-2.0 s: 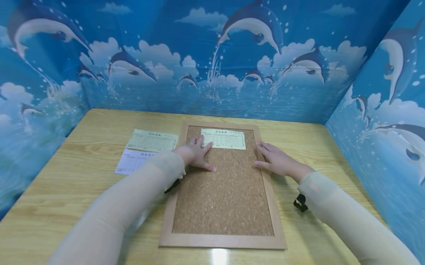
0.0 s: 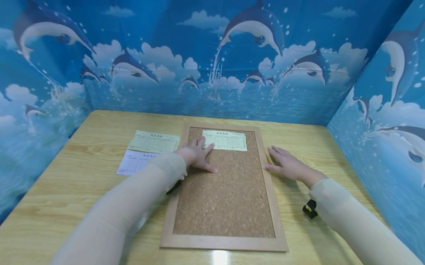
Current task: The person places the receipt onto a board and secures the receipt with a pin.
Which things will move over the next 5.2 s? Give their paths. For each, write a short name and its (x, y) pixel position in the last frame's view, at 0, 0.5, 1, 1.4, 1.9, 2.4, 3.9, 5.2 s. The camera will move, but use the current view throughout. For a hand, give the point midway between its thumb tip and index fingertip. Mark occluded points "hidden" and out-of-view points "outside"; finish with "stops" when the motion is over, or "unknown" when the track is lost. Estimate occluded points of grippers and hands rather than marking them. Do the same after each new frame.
right hand: (267, 157) (271, 154) (276, 155) (280, 156) (286, 154) (289, 154) (287, 160) (286, 160)

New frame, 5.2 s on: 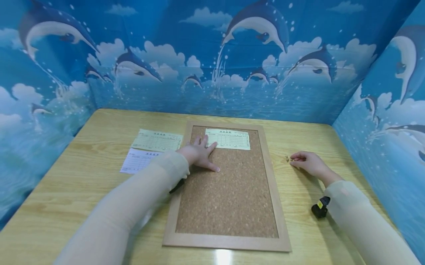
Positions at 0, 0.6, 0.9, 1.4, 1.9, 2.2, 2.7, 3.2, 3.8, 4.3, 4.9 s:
small brass thumbtack: (288, 158) (288, 158) (288, 158) (288, 158) (288, 158) (288, 157) (288, 156) (286, 154) (284, 151) (277, 148) (271, 145)
right hand: (290, 160) (290, 159) (290, 159) (291, 160) (290, 158) (289, 157) (289, 156) (287, 154) (283, 151) (277, 149) (272, 145)

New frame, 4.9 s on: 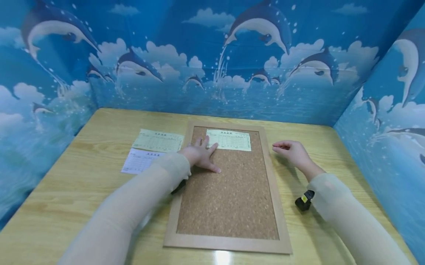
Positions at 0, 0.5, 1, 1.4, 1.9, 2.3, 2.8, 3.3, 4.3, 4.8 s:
small brass thumbtack: (272, 146) (268, 145) (262, 142) (261, 140) (257, 137) (253, 134) (249, 132) (245, 131) (237, 129) (234, 128)
right hand: (273, 146) (268, 146) (263, 143) (261, 140) (256, 137) (254, 135) (249, 132) (245, 132) (237, 129) (234, 128)

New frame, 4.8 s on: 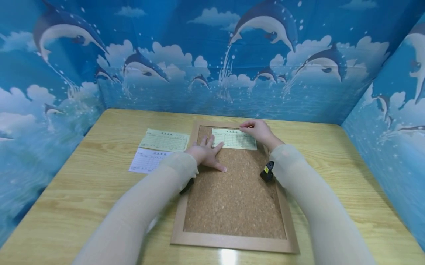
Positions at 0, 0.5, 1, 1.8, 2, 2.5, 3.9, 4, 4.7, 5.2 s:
small brass thumbtack: (240, 127) (237, 128) (236, 129) (234, 129) stops

